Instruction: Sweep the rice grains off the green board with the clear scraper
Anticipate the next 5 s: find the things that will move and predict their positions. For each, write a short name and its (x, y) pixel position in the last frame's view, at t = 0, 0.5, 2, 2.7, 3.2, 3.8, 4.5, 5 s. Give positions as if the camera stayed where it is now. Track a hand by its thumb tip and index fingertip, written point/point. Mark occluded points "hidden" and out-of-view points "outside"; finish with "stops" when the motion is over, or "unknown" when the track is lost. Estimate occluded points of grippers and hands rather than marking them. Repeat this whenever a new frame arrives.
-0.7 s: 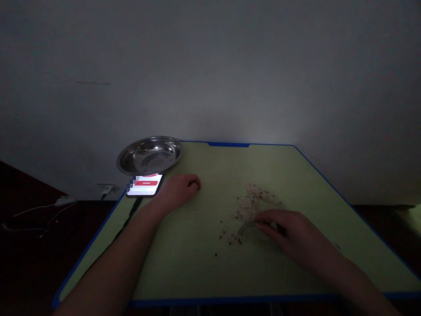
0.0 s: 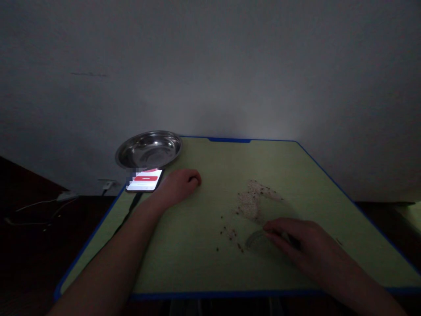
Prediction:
clear plastic scraper: (262, 241) (257, 249) (258, 254) (261, 247) (255, 253) (254, 259) (237, 256) (240, 265)
right hand: (269, 234)/(261, 235) (265, 240)/(256, 242) (265, 246)/(256, 246) (267, 242)/(258, 240) (261, 245)/(251, 246) (262, 250)/(252, 253) (243, 248)/(233, 250) (246, 254)/(240, 263)

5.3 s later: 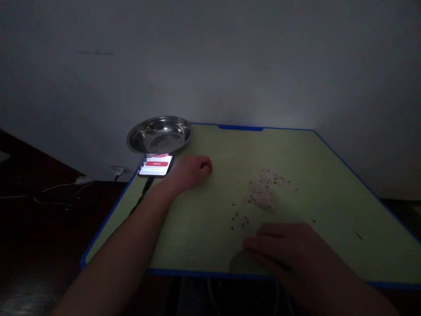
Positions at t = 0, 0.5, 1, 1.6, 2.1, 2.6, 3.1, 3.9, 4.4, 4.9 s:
clear plastic scraper: (246, 262) (256, 245) (252, 239) (262, 204) (245, 208) (250, 233) (251, 220) (249, 220) (258, 206) (249, 225)
right hand: (253, 250)/(245, 258) (265, 239)/(257, 241) (264, 234)/(257, 236) (268, 200)/(265, 200) (250, 201)/(249, 204) (257, 224)/(255, 232) (260, 213)/(255, 216) (256, 211)/(252, 214) (266, 200)/(262, 200) (256, 215)/(251, 219)

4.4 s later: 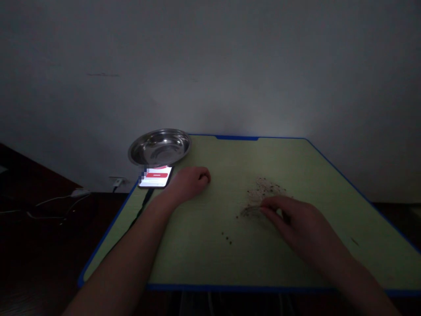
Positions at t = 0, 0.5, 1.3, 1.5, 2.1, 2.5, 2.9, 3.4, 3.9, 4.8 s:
clear plastic scraper: (257, 215) (248, 235) (247, 267) (246, 239) (237, 259) (249, 268) (243, 255) (250, 249) (236, 236) (234, 253)
right hand: (263, 209)/(260, 209) (255, 225)/(250, 229) (249, 249)/(245, 255) (251, 229)/(247, 234) (241, 243)/(237, 249) (253, 253)/(246, 260) (247, 241)/(242, 247) (255, 239)/(251, 244) (240, 222)/(236, 228) (238, 237)/(233, 244)

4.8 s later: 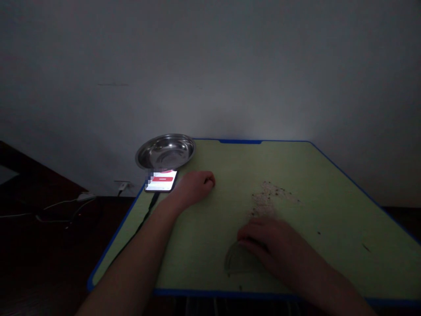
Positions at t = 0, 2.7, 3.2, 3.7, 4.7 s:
clear plastic scraper: (241, 257) (333, 220) (332, 230) (332, 237) (296, 265)
right hand: (244, 241)/(239, 248) (350, 216)/(337, 213) (346, 221)/(332, 218) (341, 231)/(325, 228) (308, 259)/(290, 251)

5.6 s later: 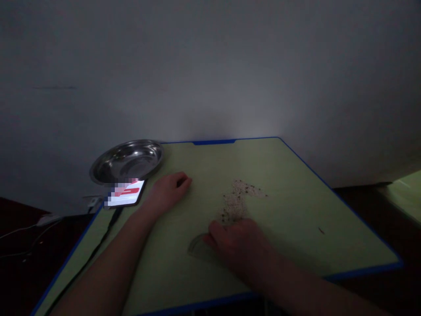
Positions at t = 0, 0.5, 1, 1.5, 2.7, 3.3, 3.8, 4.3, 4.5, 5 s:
clear plastic scraper: (203, 248) (226, 196) (195, 194) (244, 177) (237, 190) (235, 191) (267, 173) (256, 190) (260, 182) (251, 184)
left hand: (190, 181)/(188, 187) (189, 181)/(188, 188) (174, 169)/(174, 177) (185, 176)/(184, 184) (186, 178)/(183, 187) (187, 180)/(185, 189) (188, 180)/(183, 191) (188, 180)/(184, 191) (188, 180)/(184, 190) (165, 174)/(156, 167)
right hand: (210, 238)/(216, 241) (228, 187)/(234, 189) (198, 183)/(203, 186) (247, 166)/(251, 175) (238, 182)/(239, 181) (242, 189)/(242, 194) (268, 169)/(264, 168) (257, 184)/(249, 181) (260, 177)/(253, 175) (255, 178)/(249, 178)

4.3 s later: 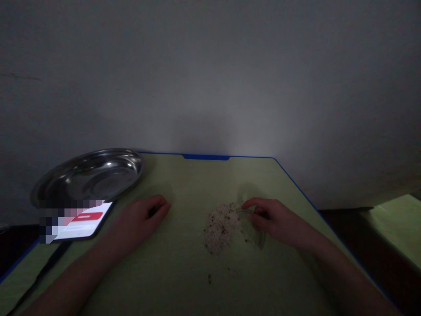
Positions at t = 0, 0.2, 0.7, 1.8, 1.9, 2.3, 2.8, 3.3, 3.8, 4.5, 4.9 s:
clear plastic scraper: (251, 222) (255, 212) (245, 213) (249, 208) (252, 207) (252, 217) (249, 283) (242, 251) (236, 280) outside outside
stainless steel bowl: (89, 180) (89, 180) (89, 180) (75, 176) (82, 176) (97, 179) stops
left hand: (170, 206)/(164, 218) (170, 206)/(165, 217) (141, 199)/(132, 187) (58, 198)/(66, 192) (65, 200)/(71, 195) (92, 209)/(97, 207) (166, 206)/(166, 205) (175, 214)/(178, 209) (178, 214)/(180, 209) stops
right hand: (252, 216)/(243, 210) (256, 207)/(248, 203) (250, 208)/(243, 204) (256, 203)/(250, 202) (257, 202)/(251, 200) (253, 205)/(247, 203) (248, 270)/(249, 275) (242, 240)/(243, 248) (235, 269)/(236, 277) outside outside

